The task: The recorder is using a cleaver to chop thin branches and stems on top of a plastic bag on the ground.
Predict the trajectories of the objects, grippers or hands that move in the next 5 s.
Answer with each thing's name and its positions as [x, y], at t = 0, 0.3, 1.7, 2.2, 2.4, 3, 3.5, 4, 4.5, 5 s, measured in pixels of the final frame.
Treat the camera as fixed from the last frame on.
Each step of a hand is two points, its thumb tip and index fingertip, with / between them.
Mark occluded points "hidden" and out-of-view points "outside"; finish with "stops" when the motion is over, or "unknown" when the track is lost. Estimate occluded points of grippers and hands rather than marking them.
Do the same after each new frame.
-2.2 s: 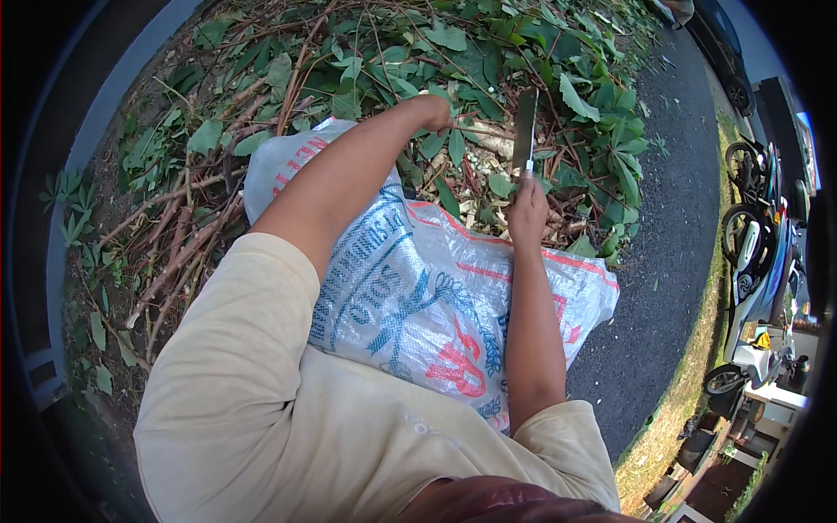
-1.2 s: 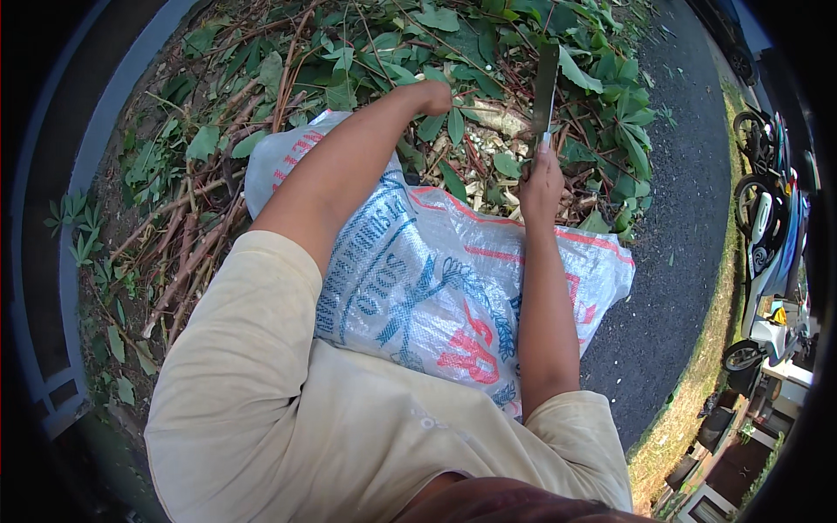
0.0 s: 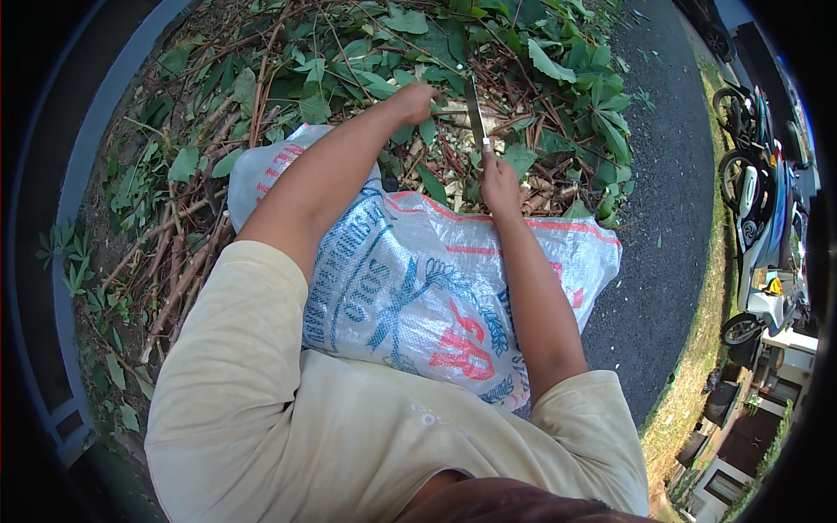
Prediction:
steel cleaver: [476, 116] [493, 102] [481, 86] [537, 78] [549, 97] [533, 88] [576, 82] [677, 134] outside outside
short thin stem: [445, 107] [434, 57] hidden hidden hidden hidden hidden hidden hidden hidden
long thin forked branch: hidden hidden hidden outside hidden outside [148, 242] [160, 223] [192, 252] [173, 249]
left hand: [428, 108]/[437, 98] [432, 62]/[427, 57] [371, 51]/[384, 32] outside unknown
right hand: [487, 149]/[484, 173] [494, 153]/[486, 173] [487, 129]/[469, 150] [523, 121]/[495, 135] [536, 128]/[508, 137] [524, 126]/[500, 138] [573, 127]/[546, 135] [670, 177]/[644, 175] [391, 26]/[416, 7] outside/[535, 2]

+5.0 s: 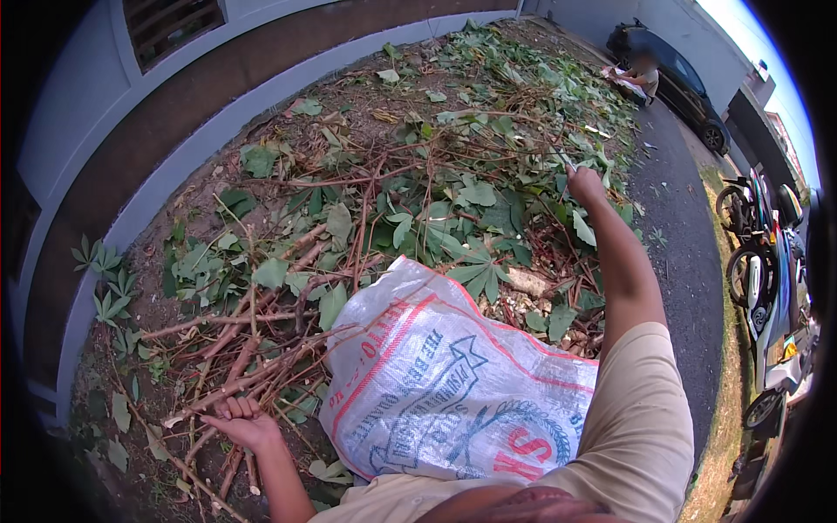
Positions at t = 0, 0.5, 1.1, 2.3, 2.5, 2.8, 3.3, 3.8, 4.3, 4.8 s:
steel cleaver: [568, 162] [552, 246] [618, 268] [537, 281] [555, 255] [539, 277] [543, 268] [558, 256] [541, 278] [557, 278]
long thin forked branch: [252, 350] [207, 261] [388, 197] [336, 241] [331, 233] [336, 231] [346, 228] [345, 235] [352, 242] [363, 241]
left hand: [202, 416]/[229, 415] [149, 351]/[172, 340] [301, 199]/[340, 200] [248, 224]/[281, 233] [250, 216]/[283, 225] [258, 209]/[292, 223] [268, 203]/[302, 220] [264, 223]/[301, 226] [301, 219]/[329, 233] [304, 214]/[332, 231]
right hand: [564, 164]/[574, 173] [573, 274]/[575, 280] [620, 289]/[603, 293] [549, 298]/[546, 310] [564, 291]/[556, 299] [549, 295]/[547, 304] [552, 294]/[547, 305] [561, 290]/[556, 299] [553, 296]/[548, 307] [556, 288]/[549, 294]

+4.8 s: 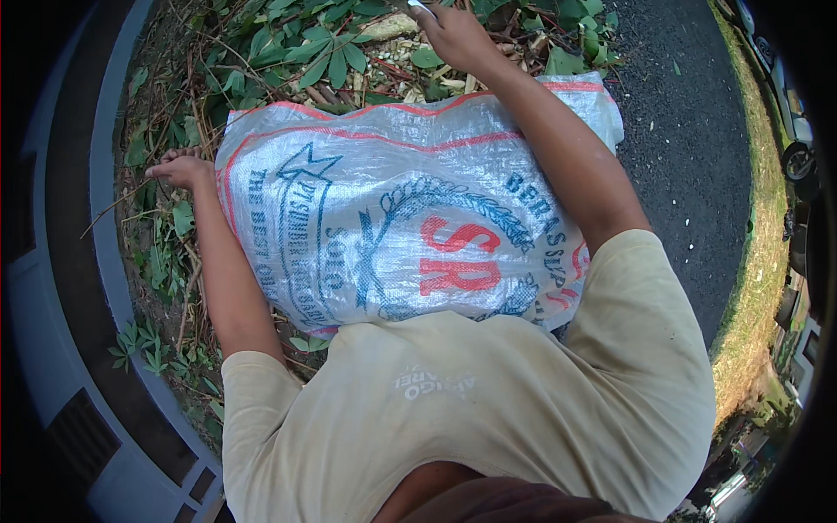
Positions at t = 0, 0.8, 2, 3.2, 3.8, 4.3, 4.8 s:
steel cleaver: [411, 4] [410, 35] [412, 5] [410, 3] [401, 1] [389, 3] outside
long thin forked branch: [203, 139] [199, 129] [196, 102] [198, 76] [251, 77] [258, 73] [262, 68]
left hand: [143, 181]/[173, 162] [132, 169]/[164, 153] [152, 131]/[187, 111] [132, 138]/[160, 112] [184, 94]/[218, 85] [195, 84]/[227, 78] [222, 70]/[238, 67]
right hand: [412, 15]/[423, 26] [404, 41]/[412, 45] [420, 5]/[426, 23] [420, 3]/[424, 22] [406, 14]/[421, 28] [404, 12]/[420, 25] [416, 7]/[429, 27]

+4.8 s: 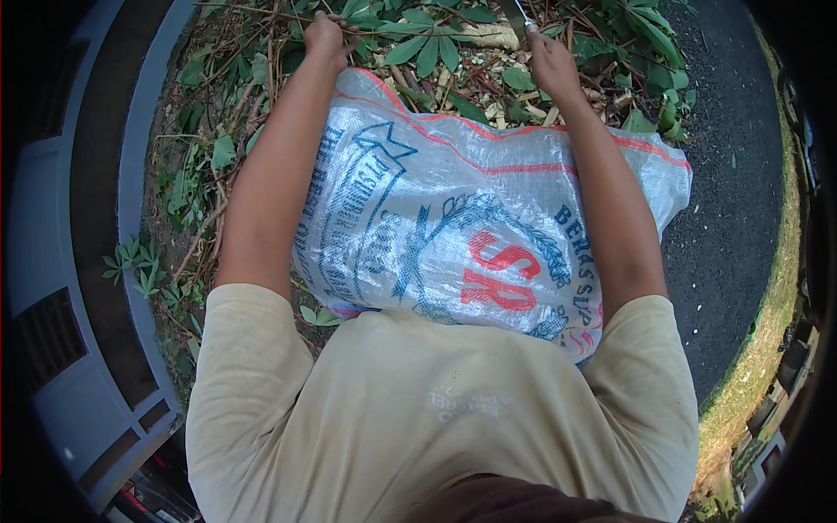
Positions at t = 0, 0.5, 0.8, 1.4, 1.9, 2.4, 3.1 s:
steel cleaver: [515, 14] outside outside [490, 37] [479, 29] [456, 2] [487, 12]
long thin forked branch: [360, 29] [359, 23] [367, 12] outside outside outside outside
left hand: [319, 16]/[337, 19] [335, 19]/[345, 13] [334, 6]/[349, 1] outside outside outside outside
right hand: [529, 28]/[532, 50] [528, 18]/[525, 32] [521, 18]/[521, 34] [510, 49]/[527, 62] [503, 51]/[513, 69] [498, 44]/[506, 61] [517, 41]/[526, 56]

